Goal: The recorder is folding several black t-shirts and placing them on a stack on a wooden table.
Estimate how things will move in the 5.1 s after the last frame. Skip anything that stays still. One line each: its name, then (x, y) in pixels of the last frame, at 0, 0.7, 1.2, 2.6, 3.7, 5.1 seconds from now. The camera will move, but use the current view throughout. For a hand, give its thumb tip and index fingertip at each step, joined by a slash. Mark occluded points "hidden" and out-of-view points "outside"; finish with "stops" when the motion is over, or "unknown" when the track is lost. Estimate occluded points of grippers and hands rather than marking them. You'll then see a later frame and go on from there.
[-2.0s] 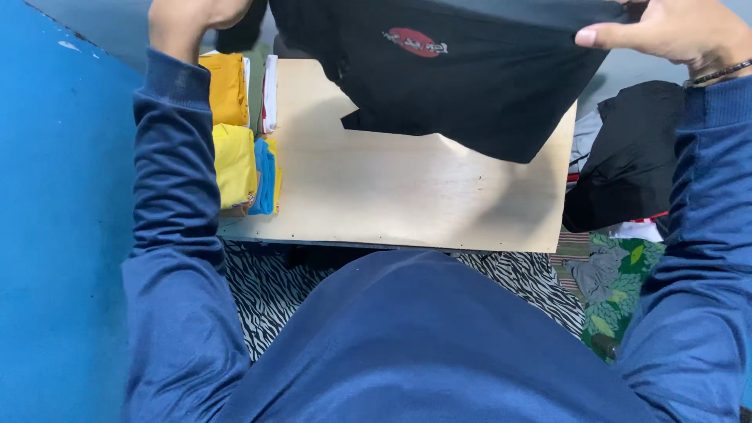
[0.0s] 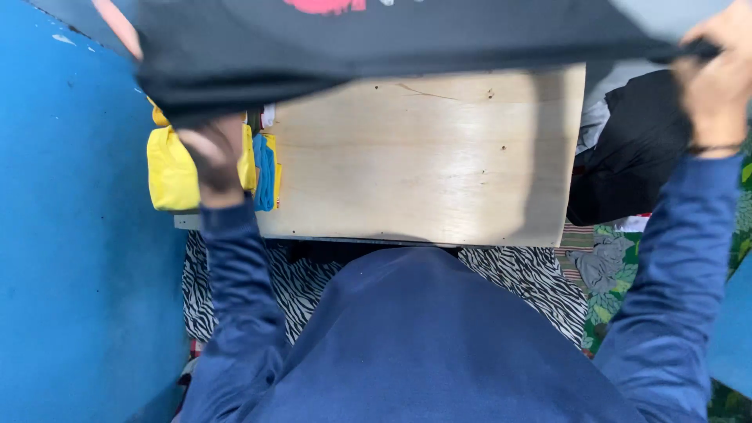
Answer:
black t-shirt with red samurai print: (394, 35) (427, 157) (430, 162) (433, 157) (442, 124) (439, 142)
left hand: (158, 89)/(138, 35) (276, 257)/(268, 252) (282, 272)/(284, 257) (327, 248)/(321, 241) (323, 86)/(317, 66) (300, 191)/(294, 184)
right hand: (676, 88)/(683, 77) (562, 246)/(559, 236) (548, 259)/(544, 246) (558, 238)/(558, 233) (576, 132)/(585, 130) (567, 211)/(567, 216)

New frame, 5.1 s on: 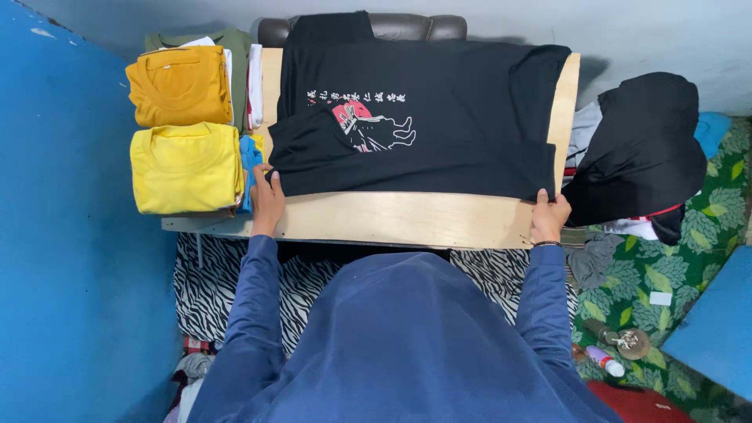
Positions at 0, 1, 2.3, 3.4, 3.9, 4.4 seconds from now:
black t-shirt with red samurai print: (414, 121) (423, 144) (433, 132) stops
left hand: (275, 172)/(269, 165) (313, 136)/(311, 127) (314, 95)/(314, 85) (303, 186)/(309, 179) (310, 163)/(309, 158) (309, 139)/(300, 131)
right hand: (542, 189)/(542, 194) (534, 181)/(539, 174) (346, 116)/(351, 76) (357, 186)/(350, 183) (364, 167)/(361, 159) (382, 150)/(383, 142)

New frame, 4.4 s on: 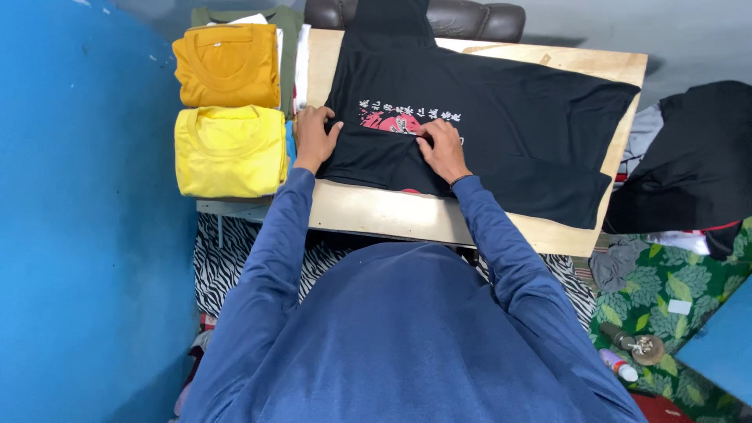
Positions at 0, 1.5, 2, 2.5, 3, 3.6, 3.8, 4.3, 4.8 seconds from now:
black t-shirt with red samurai print: (472, 129) (487, 136) (481, 155) (479, 157) (481, 161) (486, 161) (486, 164) (475, 158) (470, 155)
left hand: (341, 124)/(332, 115) (348, 181)/(357, 166) (351, 209)/(351, 196) (400, 114)/(403, 89) (398, 106)/(397, 77) (426, 76)/(443, 63) (425, 83)/(431, 68) (380, 77)/(375, 46) (356, 58)/(332, 33)
right hand: (417, 141)/(419, 133) (581, 236)/(584, 220) (586, 239)/(586, 236) (627, 123)/(630, 136) (640, 124)/(650, 128) (597, 124)/(597, 105) (594, 126)/(599, 117) (608, 121)/(613, 115) (643, 108)/(646, 104)

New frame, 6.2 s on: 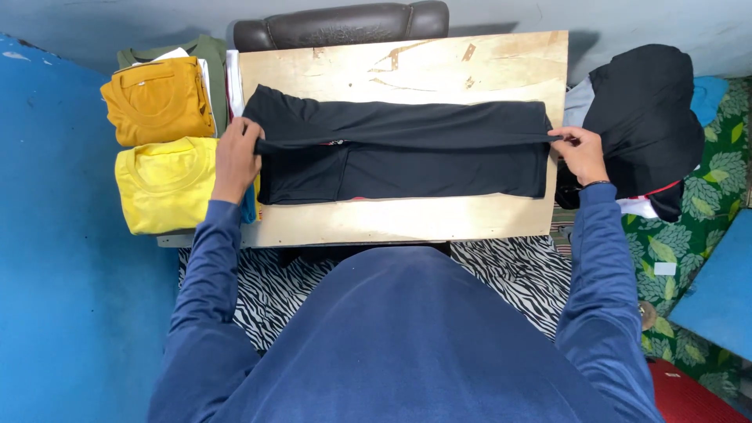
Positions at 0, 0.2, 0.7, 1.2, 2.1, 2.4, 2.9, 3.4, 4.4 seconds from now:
left hand: (253, 151)/(259, 136) (257, 176)/(261, 159) (245, 175)/(244, 164) (281, 131)/(265, 124) (258, 126)/(259, 137) (281, 141)/(269, 154) (293, 168)/(271, 164) (269, 169)/(275, 174) (264, 144)/(260, 146)
right hand: (553, 143)/(550, 133) (550, 155)/(547, 144) (560, 152)/(557, 142) (547, 113)/(552, 123) (559, 85)/(563, 98) (496, 88)/(503, 84) (322, 205)/(307, 183) (321, 186)/(298, 176) (321, 125)/(327, 124)

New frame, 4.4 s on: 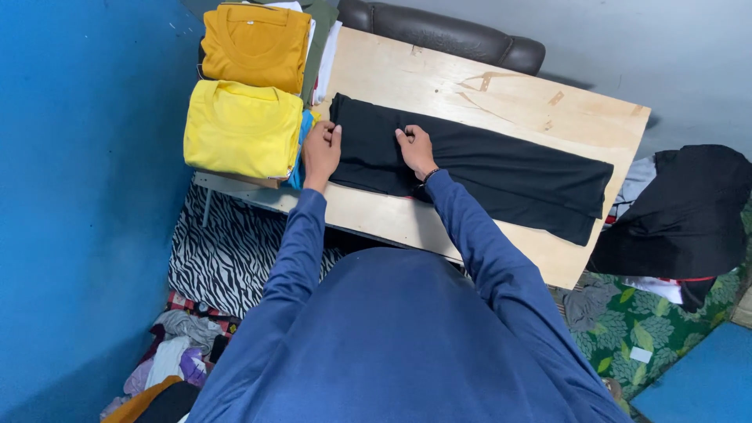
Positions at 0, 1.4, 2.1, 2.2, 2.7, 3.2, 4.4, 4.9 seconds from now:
black t-shirt with red samurai print: (468, 167) (481, 171) (488, 168) (488, 168) (477, 165) (474, 163) (439, 155) (444, 158)
left hand: (338, 128)/(332, 128) (399, 105)/(398, 102) (445, 154)/(446, 123) (444, 158)/(447, 126) (443, 159)/(446, 125) (443, 157)/(445, 126) (501, 139)/(496, 124) (513, 139)/(514, 125)
right hand: (397, 130)/(401, 131) (617, 168)/(619, 168) (544, 178)/(571, 157) (563, 183)/(592, 165) (599, 190)/(634, 200) (594, 198)/(610, 203) (465, 208)/(484, 194) (479, 215)/(486, 201)

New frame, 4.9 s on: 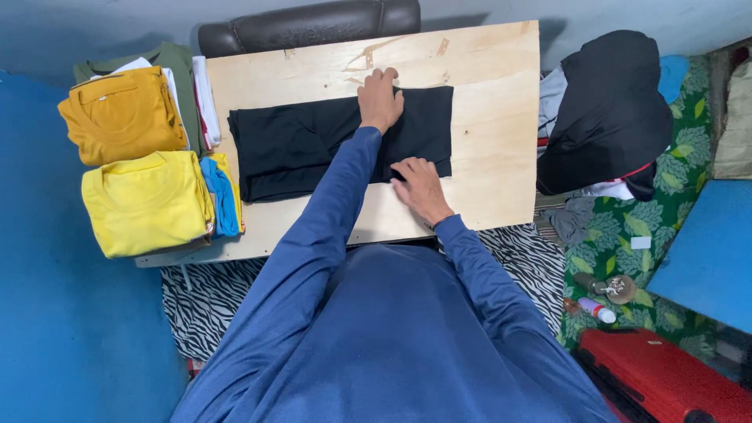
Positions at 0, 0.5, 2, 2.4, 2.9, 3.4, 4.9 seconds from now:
black t-shirt with red samurai print: (343, 143) (348, 141) (341, 140) (345, 140) (397, 138) (369, 139) (367, 148)
left hand: (400, 95)/(393, 81) (453, 102)/(449, 93) (385, 103)/(378, 93) (404, 165)/(399, 144) (440, 149)/(434, 135) (389, 84)/(384, 83) (376, 96)/(370, 81)
right hand: (396, 182)/(394, 167) (447, 178)/(445, 167) (428, 134)/(433, 130) (443, 132)/(448, 131) (491, 117)/(494, 108) (381, 154)/(380, 132) (409, 187)/(407, 174)

